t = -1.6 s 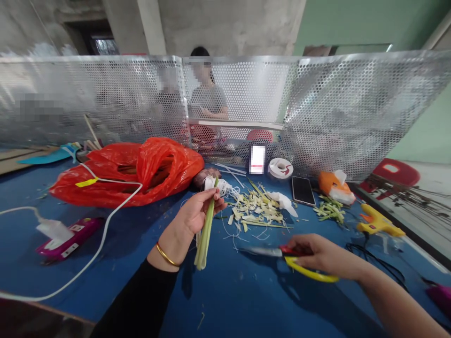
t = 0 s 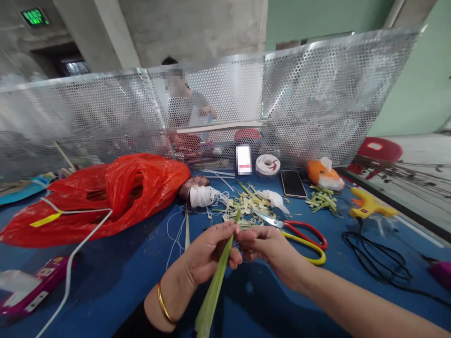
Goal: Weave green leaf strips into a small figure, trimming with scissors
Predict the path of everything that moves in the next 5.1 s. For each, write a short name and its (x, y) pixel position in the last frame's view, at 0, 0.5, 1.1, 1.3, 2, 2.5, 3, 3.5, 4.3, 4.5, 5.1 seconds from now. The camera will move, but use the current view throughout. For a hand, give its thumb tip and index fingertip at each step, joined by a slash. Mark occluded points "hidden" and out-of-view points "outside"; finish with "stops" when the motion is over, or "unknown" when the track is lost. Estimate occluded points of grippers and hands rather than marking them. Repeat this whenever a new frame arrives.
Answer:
green leaf strip bundle: (221, 272) (220, 273) (215, 262) (212, 256) (205, 254) (206, 254) (204, 256) (204, 252) (206, 255) (210, 257) (217, 261)
red and yellow scissors: (292, 234) (292, 234) (292, 234) (292, 234) (292, 234) (292, 234) (293, 235) (301, 231) (284, 270) (279, 272) (282, 272)
left hand: (237, 225)/(239, 231) (238, 224)/(237, 230) (233, 220)/(230, 227) (229, 217)/(225, 224) (219, 213)/(216, 216) (218, 214)/(217, 216) (215, 213)/(216, 216) (211, 211)/(213, 212) (216, 212)/(216, 214) (220, 214)/(220, 216) (231, 220)/(228, 222)
right hand: (238, 238)/(238, 247) (245, 231)/(243, 231) (259, 214)/(267, 217) (266, 207)/(270, 210) (274, 200)/(276, 199) (295, 208)/(294, 202) (309, 240)/(292, 216) (297, 236)/(289, 230) (284, 252)/(260, 266) (274, 254)/(252, 269) (266, 251)/(250, 267)

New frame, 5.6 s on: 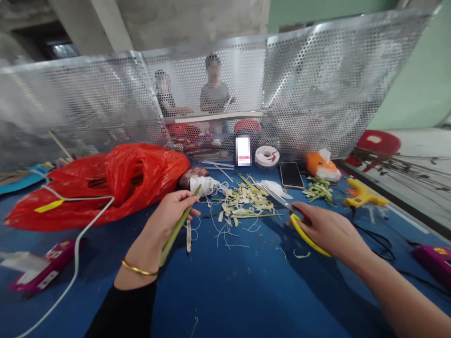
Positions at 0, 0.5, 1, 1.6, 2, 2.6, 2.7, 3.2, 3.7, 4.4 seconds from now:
green leaf strip bundle: (179, 226) (182, 218) (206, 247) (194, 230) (200, 232) (208, 237) (210, 237) (193, 235) (193, 240) (210, 241)
red and yellow scissors: (295, 216) (294, 228) (300, 224) stops
left hand: (201, 200)/(200, 201) (194, 197)/(194, 198) (230, 217)/(230, 222) (214, 200)/(215, 203) (221, 203)/(220, 207) (228, 208)/(229, 211) (232, 211)/(233, 214) (213, 201)/(214, 205) (214, 204)/(213, 210) (230, 208)/(230, 209)
right hand: (289, 220)/(291, 210) (288, 217)/(287, 214) (225, 213)/(224, 211) (235, 217)/(231, 219) (238, 209)/(238, 214) (239, 198)/(242, 201) (238, 198)/(242, 202) (248, 196)/(249, 202) (249, 192)/(243, 191) (235, 205)/(235, 212)

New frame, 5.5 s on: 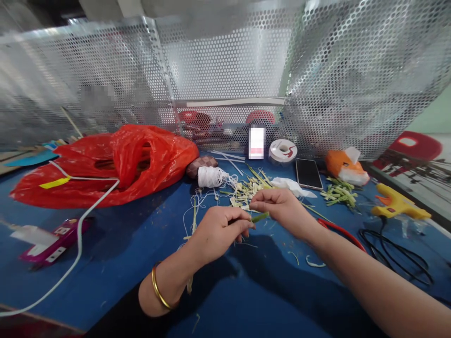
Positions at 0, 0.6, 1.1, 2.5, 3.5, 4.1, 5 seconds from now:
green leaf strip bundle: (236, 223) (222, 211) (192, 233) (189, 234) (219, 215) (191, 234) (217, 216)
left hand: (250, 224)/(253, 233) (234, 204)/(238, 205) (240, 220)/(251, 227) (237, 206)/(242, 205) (237, 205)/(242, 209) (236, 209)/(241, 211) (235, 205)/(241, 204)
right hand: (250, 206)/(254, 213) (247, 216)/(244, 224) (251, 213)/(247, 221) (248, 218)/(244, 229) (244, 211)/(246, 218) (244, 218)/(243, 230) (243, 213)/(244, 223)

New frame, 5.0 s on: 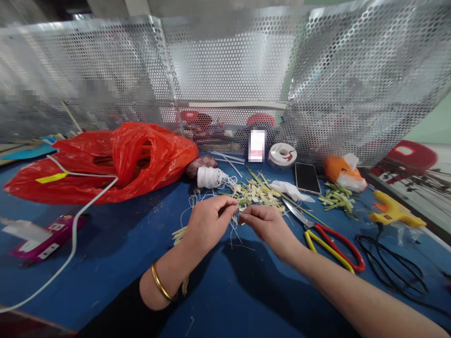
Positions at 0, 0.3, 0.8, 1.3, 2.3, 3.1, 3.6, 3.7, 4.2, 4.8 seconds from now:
green leaf strip bundle: (215, 217) (215, 218) (187, 238) (230, 229) (220, 218) (232, 229) (225, 211) (225, 208) (227, 215) (229, 218)
left hand: (234, 206)/(239, 206) (234, 207)/(241, 208) (234, 212)/(241, 214) (246, 229)/(253, 234) (237, 213)/(244, 215) (248, 230)/(254, 235) (239, 210)/(244, 207) (235, 206)/(241, 205) (242, 212)/(246, 217) (241, 221)/(248, 222)
right hand: (241, 215)/(242, 225) (245, 216)/(245, 229) (243, 228)/(245, 242) (251, 203)/(252, 213) (246, 216)/(246, 229) (253, 204)/(257, 215) (245, 216)/(248, 225) (245, 217)/(247, 226) (247, 219)/(246, 232) (240, 235)/(244, 247)

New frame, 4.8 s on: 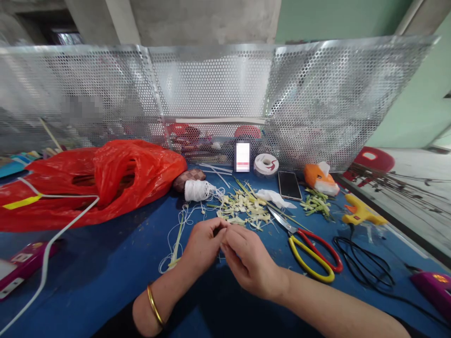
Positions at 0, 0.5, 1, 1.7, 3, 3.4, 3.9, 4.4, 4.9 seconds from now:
green leaf strip bundle: (216, 232) (199, 258) (204, 266) (204, 264) (205, 259) (205, 267) (208, 268) (170, 239) (135, 252)
long pale leaf strip: (176, 248) (176, 248) (176, 248) (176, 248) (176, 248) (176, 248) (176, 248) (176, 248) (182, 280)
left hand: (227, 234)/(235, 235) (225, 220)/(225, 220) (228, 223)/(228, 221) (227, 221)/(226, 218) (225, 218)/(224, 217) (231, 226)/(231, 226) (230, 226)/(229, 228) (189, 187)/(190, 191) (146, 198)/(150, 200)
right hand: (225, 248)/(229, 261) (229, 226)/(229, 234) (222, 233)/(221, 237) (224, 231)/(221, 234) (233, 223)/(236, 228) (234, 221)/(237, 227) (238, 219)/(236, 218) (246, 232)/(247, 222) (216, 283)/(212, 288)

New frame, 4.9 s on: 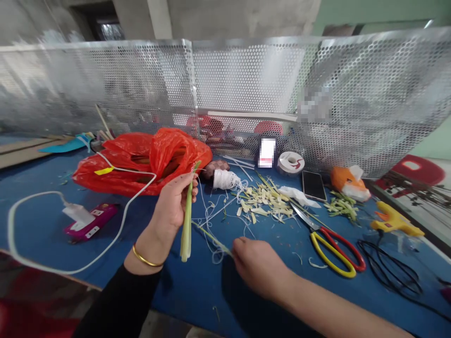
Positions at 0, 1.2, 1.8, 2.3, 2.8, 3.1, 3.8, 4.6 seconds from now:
green leaf strip bundle: (188, 216) (221, 238) (197, 205) (200, 189) (206, 190) (194, 197) (202, 210) (207, 212)
long pale leaf strip: (220, 245) (293, 229) (335, 244) (303, 231) (273, 220) (255, 213) (284, 176) (277, 191)
left hand: (197, 176)/(197, 178) (250, 213)/(245, 216) (207, 177)/(207, 178) (203, 165)/(203, 168) (224, 167)/(225, 166) (218, 171)/(218, 174) (222, 182)/(220, 184) (226, 187)/(226, 189)
right hand: (243, 255)/(238, 258) (315, 235)/(305, 226) (377, 264)/(359, 246) unknown

